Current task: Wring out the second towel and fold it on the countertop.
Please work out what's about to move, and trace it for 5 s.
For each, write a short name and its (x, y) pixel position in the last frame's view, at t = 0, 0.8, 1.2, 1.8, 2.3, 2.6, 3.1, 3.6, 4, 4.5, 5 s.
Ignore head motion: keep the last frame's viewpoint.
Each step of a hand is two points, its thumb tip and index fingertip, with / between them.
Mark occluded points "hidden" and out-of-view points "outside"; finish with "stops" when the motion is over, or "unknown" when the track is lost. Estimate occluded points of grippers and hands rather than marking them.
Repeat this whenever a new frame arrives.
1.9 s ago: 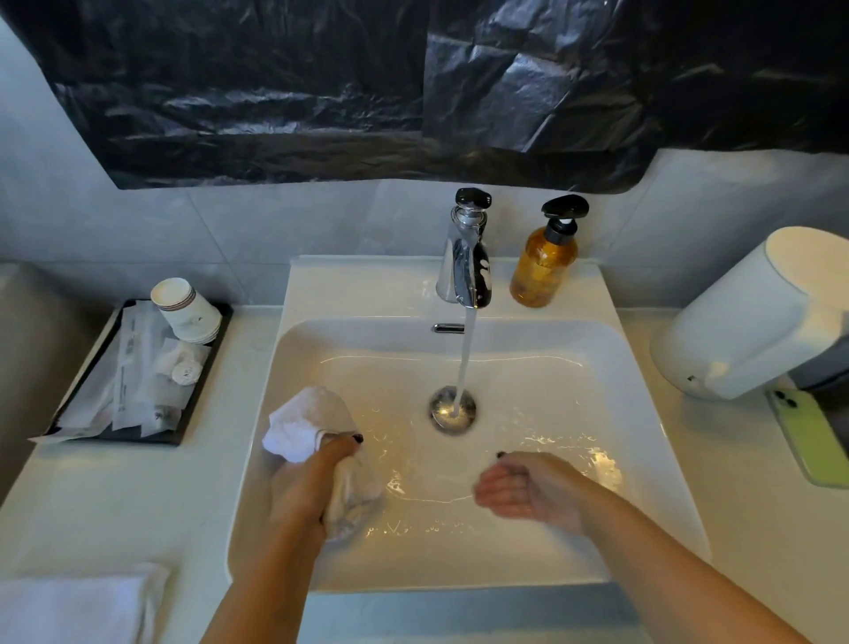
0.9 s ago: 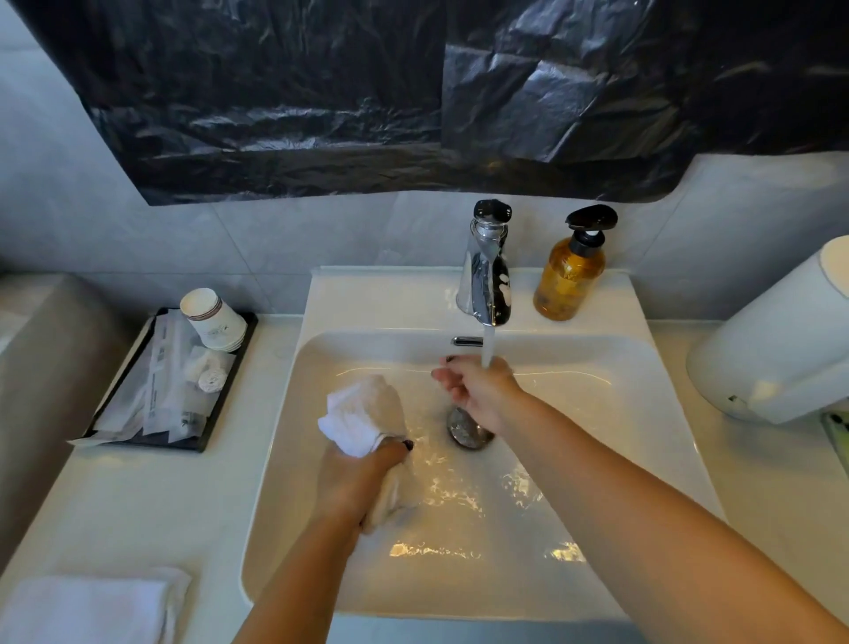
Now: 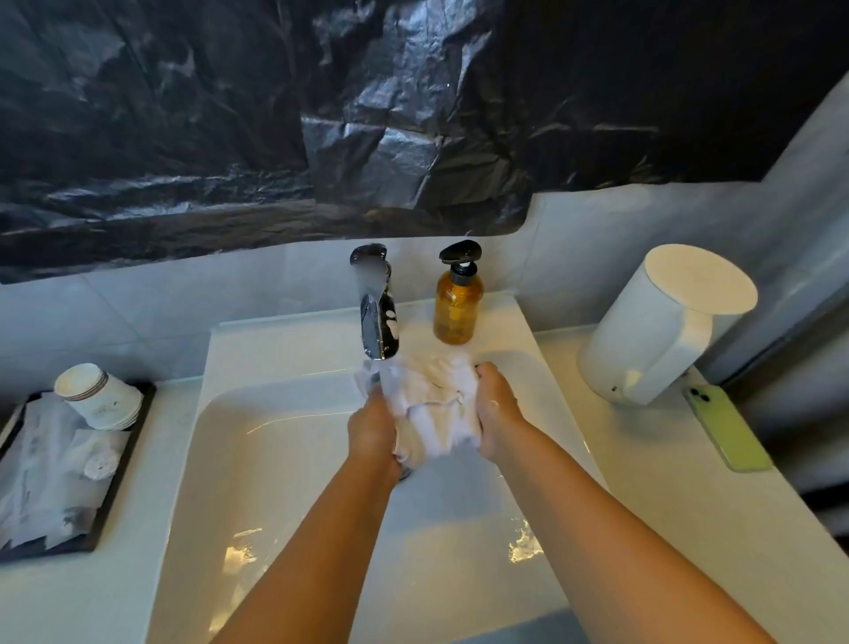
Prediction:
white towel with orange lettering: (432, 405) (371, 422) (385, 422) (405, 431) (366, 422) (342, 425) (370, 435) (272, 421) (255, 431) (289, 439) (347, 466)
left hand: (381, 374)/(402, 403) (354, 423)/(356, 428) unknown
right hand: (471, 364)/(451, 375) (362, 362)/(353, 390) (384, 358)/(373, 381) (405, 371)/(394, 387) (402, 362)/(374, 388) (406, 366)/(394, 383) (370, 382)/(352, 396) (420, 471)/(404, 472) (404, 493)/(401, 465) (390, 481)/(395, 482) (405, 431)/(434, 457)

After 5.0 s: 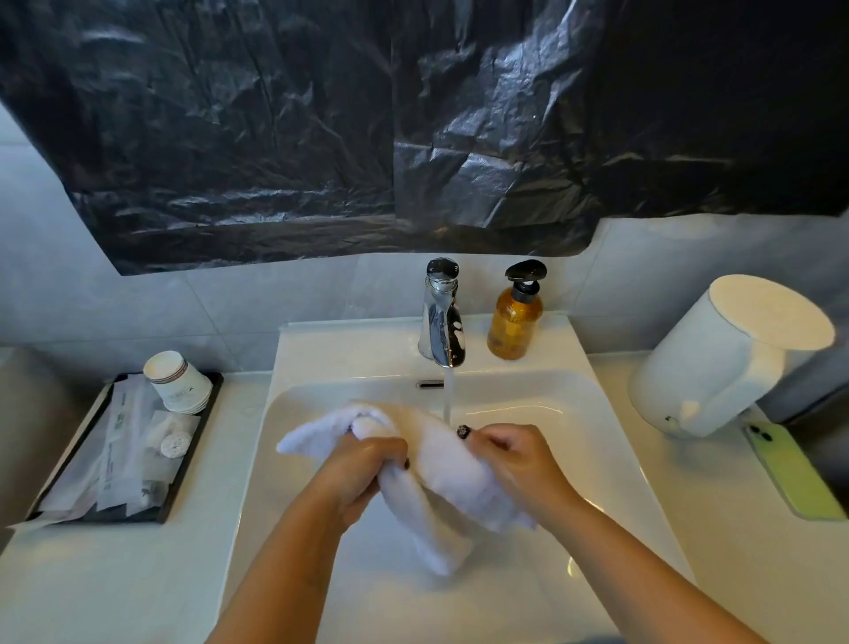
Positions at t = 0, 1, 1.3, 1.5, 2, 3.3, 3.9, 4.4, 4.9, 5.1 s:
white towel with orange lettering: (411, 465) (436, 507) (450, 518) (453, 529) (420, 488) (507, 409) (530, 156) (497, 436) (441, 515) (438, 497)
left hand: (405, 461)/(399, 445) (388, 491)/(380, 446) (438, 495)/(445, 476) (440, 452)/(444, 449) (431, 339)/(426, 343) (570, 168)/(544, 162) outside (479, 359)/(459, 338) (435, 492)/(412, 486) (428, 453)/(415, 466)
right hand: (465, 437)/(493, 465) (490, 478)/(493, 487) (486, 471)/(495, 475) (481, 500)/(495, 484) (496, 427)/(497, 399) (544, 268)/(589, 220) outside (546, 348)/(570, 350) (442, 487)/(455, 462) (439, 455)/(456, 452)

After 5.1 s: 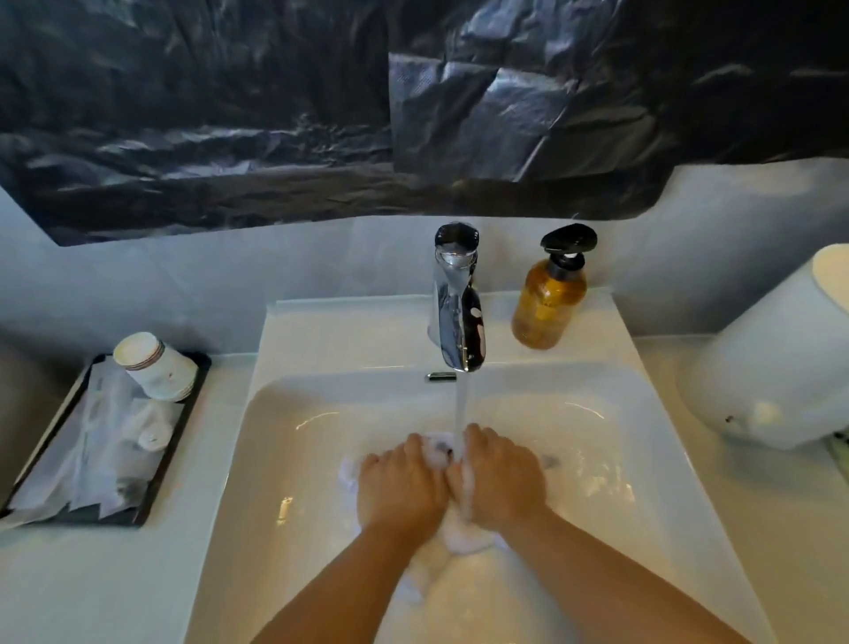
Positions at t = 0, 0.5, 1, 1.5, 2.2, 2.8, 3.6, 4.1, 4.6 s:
white towel with orange lettering: (448, 511) (443, 508) (462, 540) (454, 554) (450, 581) (450, 505) (458, 503) (451, 532) (444, 542)
left hand: (438, 459)/(423, 471) (440, 585)/(421, 476) (388, 492)/(388, 498) (437, 498)/(420, 497) (448, 505)/(445, 454) (442, 505)/(429, 457) (409, 442)/(407, 468) (432, 524)/(418, 525) (436, 505)/(429, 500)
right hand: (450, 462)/(471, 458) (476, 559)/(449, 472) (515, 487)/(516, 498) (455, 506)/(471, 486) (454, 506)/(453, 452) (455, 495)/(468, 450) (478, 434)/(482, 465) (475, 494)/(466, 492) (465, 518)/(454, 500)

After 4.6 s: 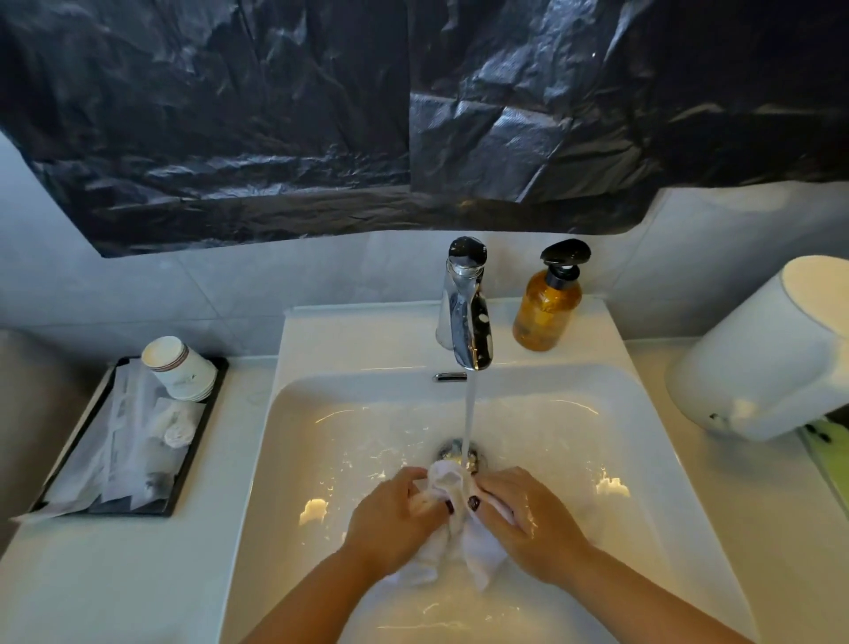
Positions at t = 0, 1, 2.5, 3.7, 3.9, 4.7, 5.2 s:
white towel with orange lettering: (454, 524) (476, 520) (605, 437) (446, 527) (435, 529) (468, 452) (459, 427)
left hand: (446, 491)/(439, 487) (411, 428)/(405, 469) (498, 472)/(467, 425) (467, 508)/(481, 504) (481, 524)/(490, 524) (458, 456)/(473, 412) (468, 424)/(465, 402)
right hand: (473, 502)/(461, 488) (560, 444)/(540, 452) outside (498, 490)/(474, 404) (469, 475)/(438, 424) (478, 471)/(474, 474) (538, 396)/(492, 424)

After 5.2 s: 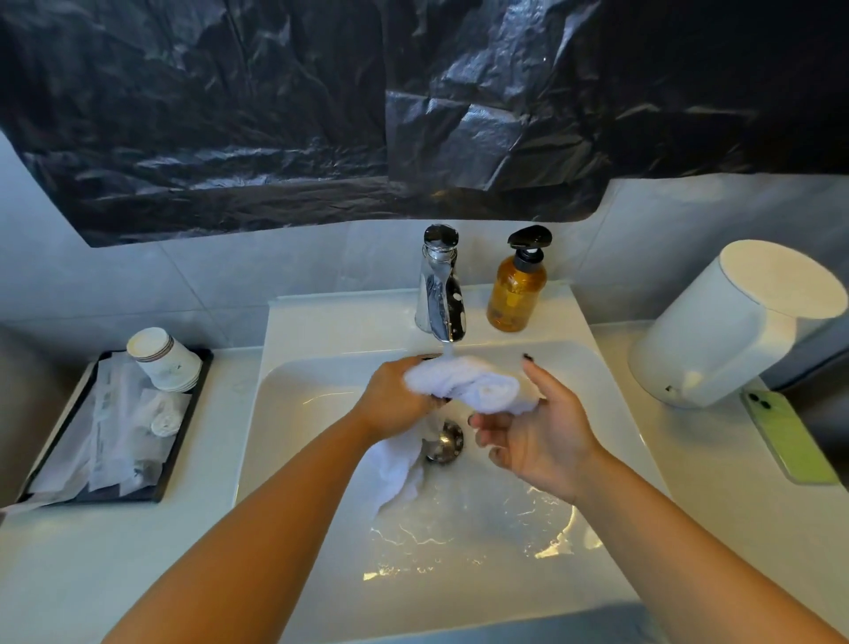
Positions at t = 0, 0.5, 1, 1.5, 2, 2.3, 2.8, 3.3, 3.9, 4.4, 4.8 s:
white towel with orange lettering: (438, 398) (418, 481) (462, 406) (459, 405) (408, 399) (401, 362) (417, 360) (395, 358) (389, 358) (399, 360) (388, 371)
left hand: (446, 398)/(443, 378) (460, 479)/(463, 474) (458, 401)/(461, 368) (456, 420)/(457, 390) (427, 379)/(429, 383) (429, 357)/(422, 351) (442, 354)/(433, 342) (423, 343)/(419, 335) (411, 351)/(403, 346) (416, 334)/(419, 322) (426, 372)/(417, 356)
right hand: (507, 365)/(467, 392) (464, 388)/(453, 361) (475, 433)/(488, 425) (457, 432)/(460, 432) (387, 442)/(436, 378) (415, 388)/(430, 372) (422, 413)/(421, 403) (460, 366)/(425, 366) (455, 339)/(446, 340) (455, 323)/(423, 328) (447, 348)/(424, 341)

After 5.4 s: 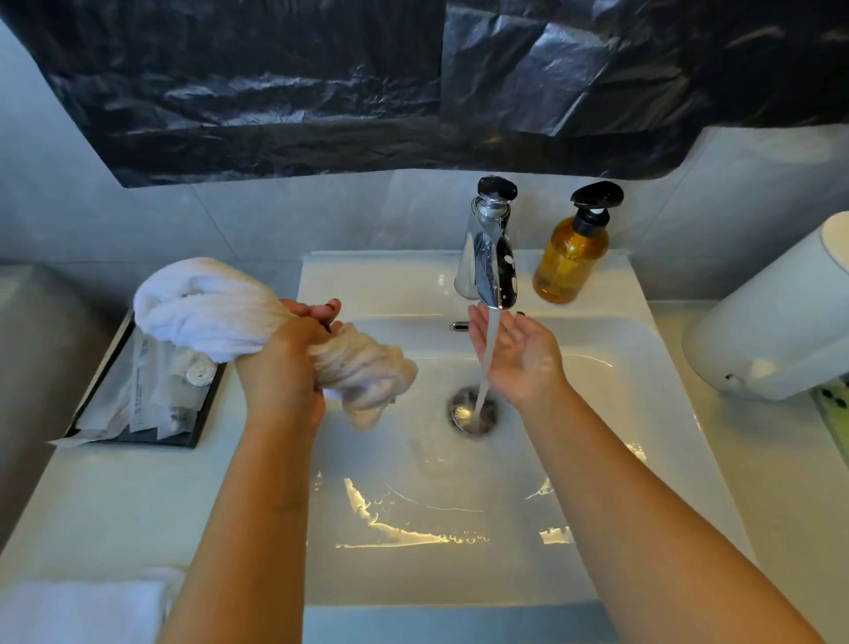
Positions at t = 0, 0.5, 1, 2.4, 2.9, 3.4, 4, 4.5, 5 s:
white towel with orange lettering: (272, 335) (291, 384) (299, 392) (323, 404) (370, 392) (435, 397) (551, 358) (481, 480) (502, 403)
left hand: (321, 330)/(304, 313) (343, 379)/(334, 364) (356, 379)/(343, 380) (368, 388)/(359, 391) (410, 404)/(406, 399) (454, 391)/(448, 364) (436, 397)/(394, 333) (479, 383)/(508, 397) (408, 311)/(429, 327)
right hand: (509, 317)/(483, 311) (489, 363)/(465, 352) (445, 427)/(422, 434) (487, 433)/(471, 418) (464, 424)/(456, 425) (450, 404)/(451, 356) (658, 290)/(669, 287) (588, 378)/(604, 406) (624, 319)/(588, 374)

